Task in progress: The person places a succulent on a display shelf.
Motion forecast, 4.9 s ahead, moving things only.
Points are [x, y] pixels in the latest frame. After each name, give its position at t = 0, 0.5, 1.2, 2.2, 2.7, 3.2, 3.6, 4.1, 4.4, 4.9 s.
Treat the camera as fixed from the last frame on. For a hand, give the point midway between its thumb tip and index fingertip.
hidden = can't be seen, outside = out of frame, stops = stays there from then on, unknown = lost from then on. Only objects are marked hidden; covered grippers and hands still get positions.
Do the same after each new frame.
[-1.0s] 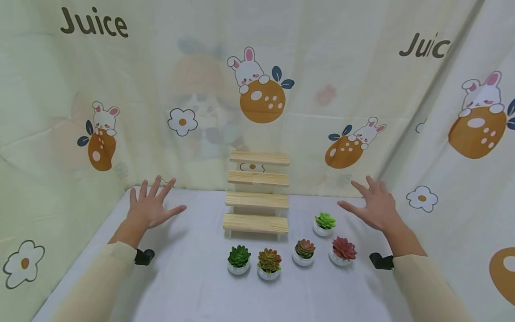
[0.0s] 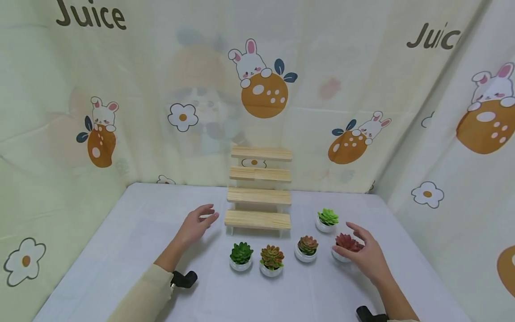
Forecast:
red succulent in white pot: [346, 247] [346, 247] [346, 248] [340, 242] [330, 232] [315, 218] [303, 209] [291, 199] [284, 193] [271, 181]
left hand: [225, 207] [236, 213] stops
right hand: [345, 231] [346, 238] [347, 245] [342, 239] [333, 229] [320, 217] [307, 209] [297, 199] [290, 194] [278, 184]

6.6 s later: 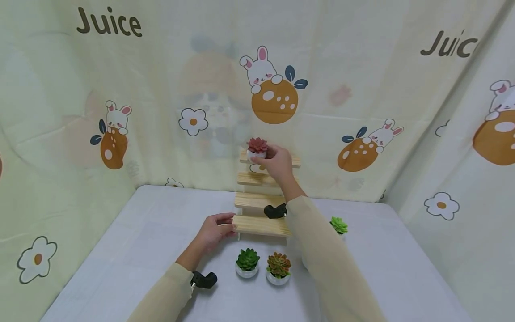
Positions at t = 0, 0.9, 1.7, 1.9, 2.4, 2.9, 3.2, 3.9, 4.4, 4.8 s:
right hand: [263, 153] [262, 150] [270, 153] [277, 158] [299, 183] [313, 212] [319, 231] [320, 249] [318, 254] [318, 254]

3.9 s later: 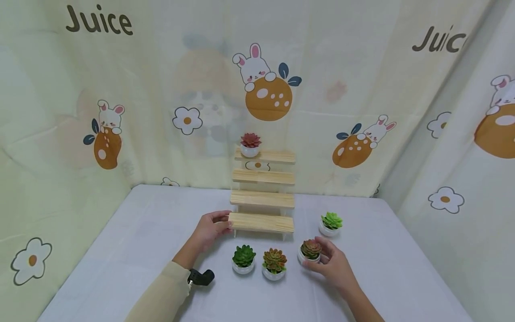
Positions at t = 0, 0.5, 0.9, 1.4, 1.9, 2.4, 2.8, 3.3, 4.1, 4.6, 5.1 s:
small pink-green succulent in white pot: [310, 252] [310, 253] [310, 252] [309, 246] [303, 230] [299, 212] [298, 196] [296, 178] [287, 151] stops
right hand: [315, 245] [313, 249] [313, 250] [313, 241] [308, 227] [305, 210] [303, 194] [302, 177] [293, 152] stops

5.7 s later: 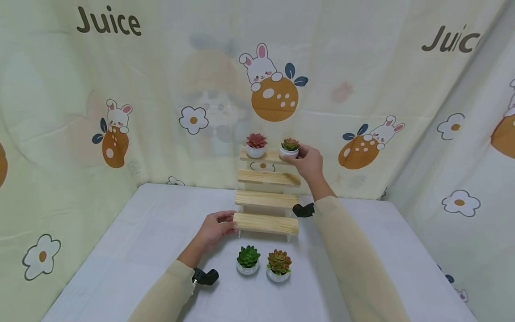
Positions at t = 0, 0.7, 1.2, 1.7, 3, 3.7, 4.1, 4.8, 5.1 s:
lime green succulent in white pot: [336, 224] [336, 224] [336, 224] [336, 224] [336, 226] [335, 225] [332, 226] [325, 224] [321, 222]
right hand: [296, 151] [309, 158] [320, 177] [336, 197] [342, 225] [341, 226] [338, 225] [329, 223] [325, 222]

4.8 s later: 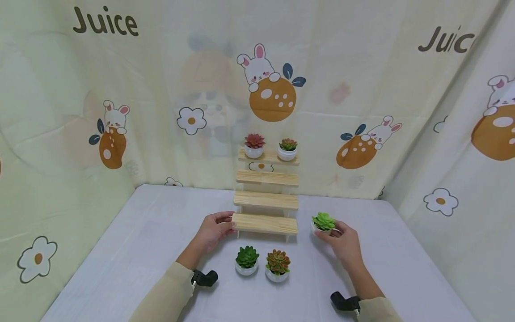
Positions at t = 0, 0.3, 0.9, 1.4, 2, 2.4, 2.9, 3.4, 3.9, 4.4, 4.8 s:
lime green succulent in white pot: [323, 224] [319, 222] [311, 215] [299, 207] [286, 192] [277, 181] [265, 172] [256, 169] [252, 167] stops
right hand: [327, 223] [323, 221] [316, 214] [304, 207] [293, 192] [284, 182] [272, 175] [264, 172] stops

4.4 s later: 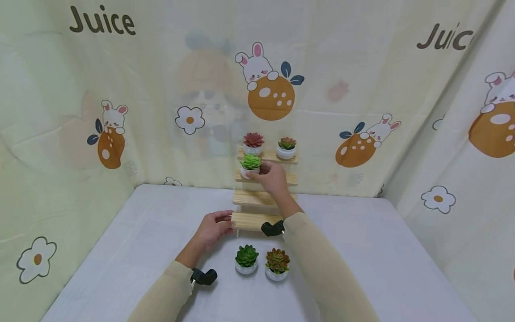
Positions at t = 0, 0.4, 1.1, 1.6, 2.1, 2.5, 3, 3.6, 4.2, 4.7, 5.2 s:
orange-green succulent in white pot: [277, 264] [277, 264] [277, 264] [277, 264] [277, 264] [277, 264] [277, 264] [277, 264] [279, 260] [282, 250] [281, 236]
right hand: [258, 169] [260, 170] [281, 189] [294, 213] [295, 238] [288, 254] [285, 261] [284, 262] [286, 259] [288, 248] [289, 236]

